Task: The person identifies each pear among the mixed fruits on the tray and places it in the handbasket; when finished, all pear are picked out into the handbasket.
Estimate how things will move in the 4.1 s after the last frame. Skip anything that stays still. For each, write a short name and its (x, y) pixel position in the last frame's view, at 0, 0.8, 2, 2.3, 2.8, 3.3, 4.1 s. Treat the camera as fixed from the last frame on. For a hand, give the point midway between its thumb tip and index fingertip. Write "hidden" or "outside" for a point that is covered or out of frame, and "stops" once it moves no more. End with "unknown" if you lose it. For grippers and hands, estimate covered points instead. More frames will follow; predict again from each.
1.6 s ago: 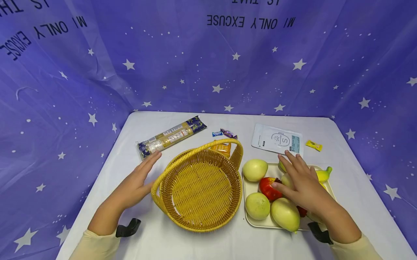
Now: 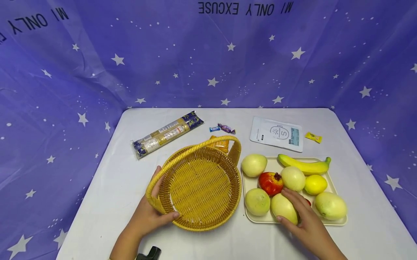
pale yellow pear: (284, 209) (241, 182) (176, 180) (173, 191) (179, 196) (173, 198) (173, 198)
right hand: (279, 205) (236, 183) (171, 185) (167, 195) (166, 184) (240, 183) (321, 195)

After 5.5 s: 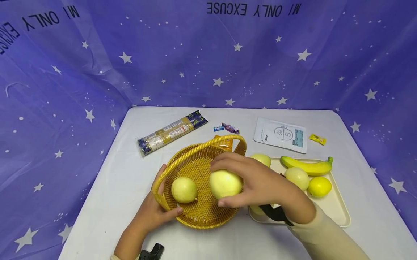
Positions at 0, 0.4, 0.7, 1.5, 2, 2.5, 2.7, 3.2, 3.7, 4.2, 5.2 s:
pale yellow pear: (225, 185) (188, 168) (184, 166) (183, 174) stops
pale yellow pear: (297, 178) (297, 178) (297, 178) (297, 178) (297, 178) (297, 178) (297, 178) (297, 178) (295, 179) (294, 180) (264, 175)
right hand: (214, 187) (178, 172) (173, 169) (178, 176) (257, 184) (318, 173) (313, 172) (302, 178) (295, 181) (289, 179) (263, 177)

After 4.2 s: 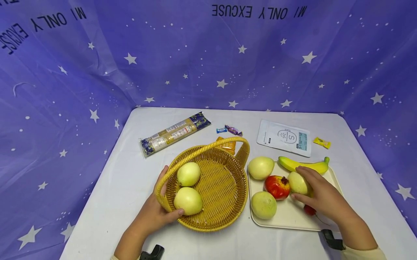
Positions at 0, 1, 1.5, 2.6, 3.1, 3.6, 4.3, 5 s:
pale yellow pear: (298, 183) (268, 178) (204, 173) (195, 169) (197, 169) (201, 172) stops
right hand: (293, 183) (266, 180) (199, 177) (192, 175) (194, 175) (231, 168) (256, 164) (259, 162)

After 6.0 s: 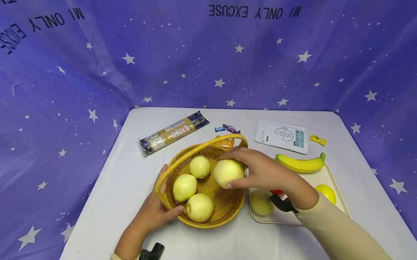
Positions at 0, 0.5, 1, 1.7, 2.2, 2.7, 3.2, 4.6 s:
pale yellow pear: (229, 173) (197, 163) (185, 154) (186, 170) stops
greenish yellow pear: (261, 202) (261, 202) (261, 202) (261, 202) (261, 202) (261, 202) (260, 203) (225, 186)
right hand: (222, 174) (191, 162) (180, 154) (180, 172) (187, 161) (250, 180) (256, 204) (220, 185)

